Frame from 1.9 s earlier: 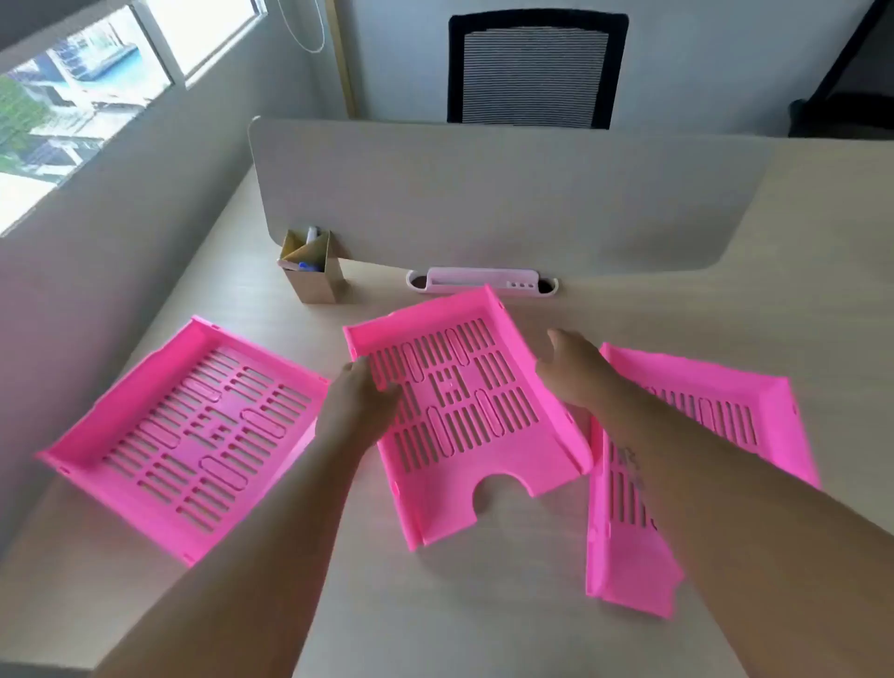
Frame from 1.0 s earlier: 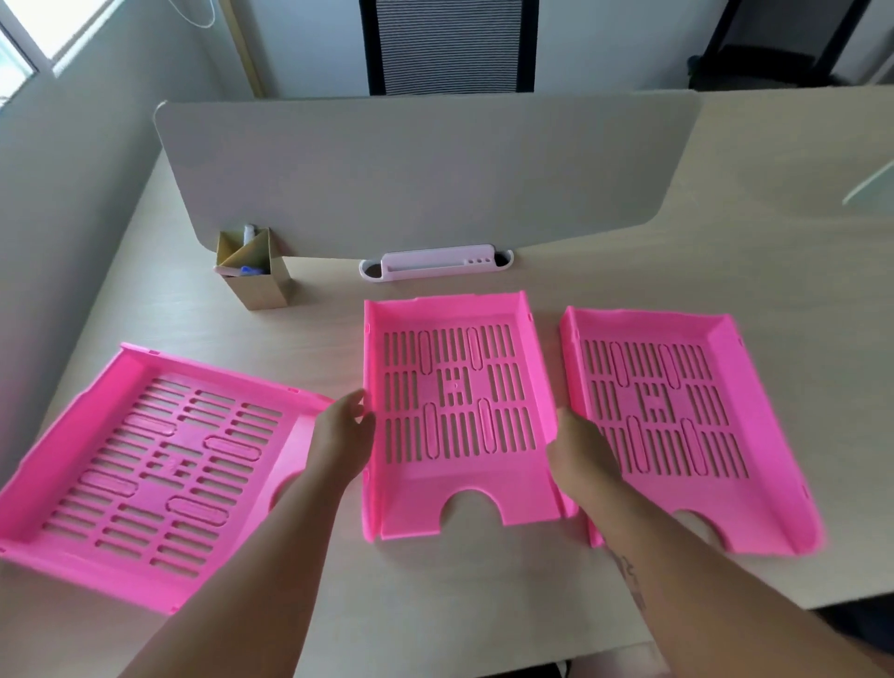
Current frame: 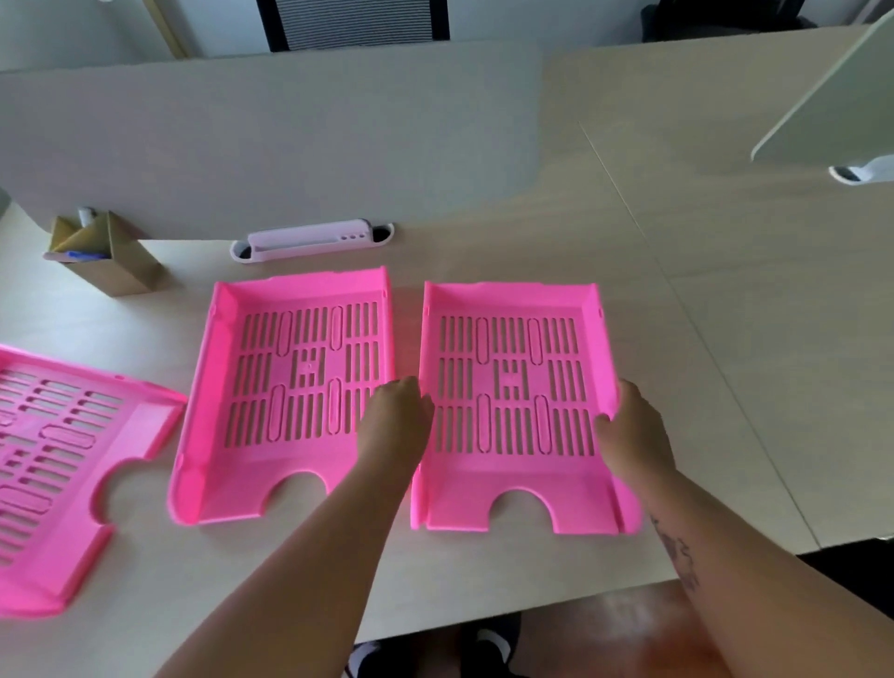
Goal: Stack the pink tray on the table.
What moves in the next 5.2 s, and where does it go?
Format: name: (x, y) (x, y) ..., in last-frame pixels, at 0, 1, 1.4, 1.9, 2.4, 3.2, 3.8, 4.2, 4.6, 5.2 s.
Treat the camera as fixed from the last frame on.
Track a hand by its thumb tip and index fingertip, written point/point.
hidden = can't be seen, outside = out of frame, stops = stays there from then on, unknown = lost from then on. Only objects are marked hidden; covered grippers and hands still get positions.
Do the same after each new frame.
pink plastic letter tray: (514, 400) (275, 367) (273, 375) (275, 371) (269, 372) (273, 363) stops
pink plastic letter tray: (35, 468) (35, 468) (35, 468) (35, 468) (35, 468) (76, 456) (56, 459) (62, 358) (246, 284) (317, 330)
left hand: (413, 397)/(413, 410) (166, 351)/(167, 360) (174, 371)/(172, 380) (165, 363)/(211, 397) (134, 351)/(171, 394) outside outside outside (9, 362)/(44, 380) (127, 379)/(139, 405)
right hand: (607, 416)/(615, 385) (394, 347)/(394, 336) (377, 363)/(385, 350) (369, 353)/(382, 354) (346, 333)/(382, 322) (74, 397)/(90, 369) (43, 385)/(42, 384) (85, 320)/(77, 319) (300, 302)/(296, 303) (366, 365)/(363, 367)

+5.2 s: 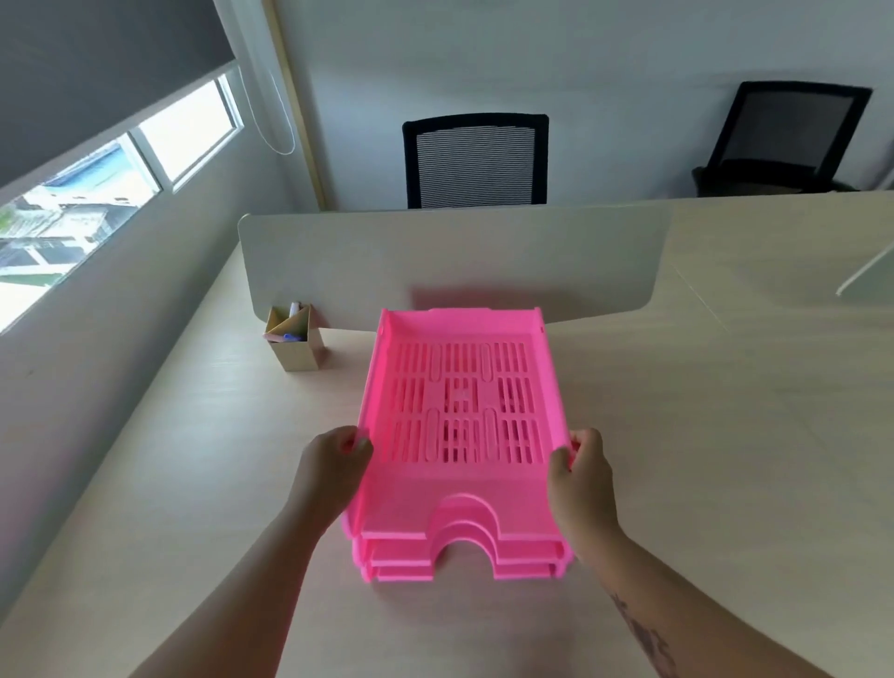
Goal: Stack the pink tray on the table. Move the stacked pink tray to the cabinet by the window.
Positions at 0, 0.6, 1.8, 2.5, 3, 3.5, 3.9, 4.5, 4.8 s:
pink plastic letter tray: (464, 461) (464, 461) (456, 448) (342, 400) outside hidden hidden hidden hidden
pink plastic letter tray: (464, 440) (464, 440) (455, 412) (306, 348) hidden hidden hidden hidden hidden
pink plastic letter tray: (461, 414) (459, 415) (454, 371) (298, 281) hidden hidden hidden hidden hidden
left hand: (357, 439)/(357, 463) (373, 458)/(372, 448) (348, 433)/(378, 458) (96, 482)/(199, 487) unknown
right hand: (562, 445)/(558, 446) (554, 453)/(551, 449) (545, 410)/(532, 422) (469, 292)/(428, 327) outside unknown

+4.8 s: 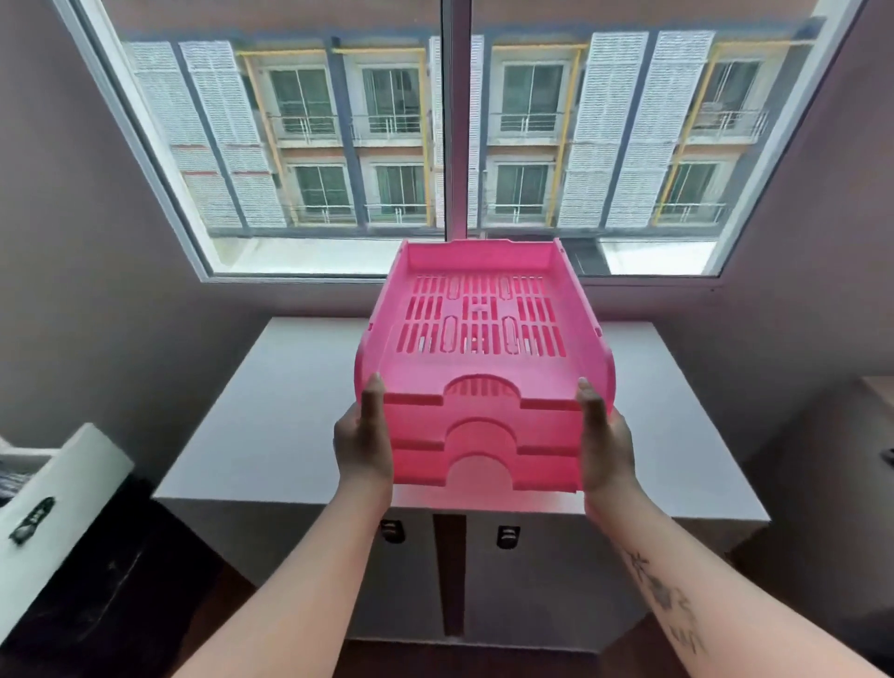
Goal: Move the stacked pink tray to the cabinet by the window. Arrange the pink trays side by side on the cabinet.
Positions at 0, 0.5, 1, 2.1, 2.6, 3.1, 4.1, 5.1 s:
pink plastic letter tray: (481, 408) (460, 408) (465, 398) stops
pink plastic letter tray: (481, 370) (463, 375) (470, 369) (470, 369) (470, 369) (470, 369) (497, 348) (681, 417)
pink plastic letter tray: (481, 324) (463, 331) (468, 334) (253, 359) (260, 418) stops
left hand: (376, 369)/(400, 408) (359, 371)/(386, 407) (379, 364)/(372, 369) (108, 420)/(125, 434) (138, 491)/(162, 479) (161, 375)/(156, 364) (401, 371)/(397, 395) (599, 417)/(579, 416)
right hand: (577, 382)/(554, 391) (541, 378)/(542, 387) (553, 363)/(555, 371) (330, 354)/(325, 337) (331, 419)/(331, 408) (335, 337)/(345, 310) (607, 385)/(588, 376) (817, 481)/(791, 448)

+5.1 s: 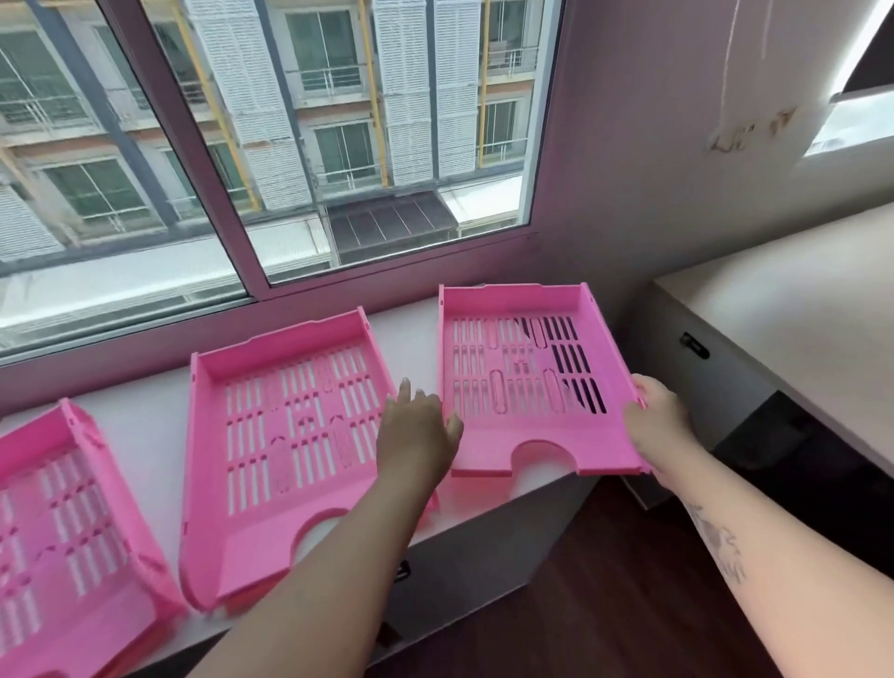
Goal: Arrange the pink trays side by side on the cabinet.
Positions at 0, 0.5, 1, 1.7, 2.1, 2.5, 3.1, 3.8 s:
pink plastic letter tray: (296, 445) (304, 440) (312, 416) (300, 403) stops
pink plastic letter tray: (528, 377) (524, 382) (485, 361) (466, 352) stops
pink plastic letter tray: (49, 552) (49, 552) (49, 552) (49, 552) (49, 552) (49, 552) (5, 574) (73, 485)
left hand: (451, 413)/(433, 416) (422, 460)/(394, 437) (404, 454)/(391, 432) (431, 419)/(388, 395) (426, 430)/(381, 402) (268, 472)/(226, 449) (145, 541)/(145, 521) (189, 498)/(154, 471)
right hand: (641, 408)/(617, 381) (499, 469)/(506, 430) (491, 438)/(474, 405) (479, 419)/(472, 396) (481, 416)/(472, 382) (402, 411)/(416, 382) (269, 503)/(289, 460) (314, 451)/(345, 402)

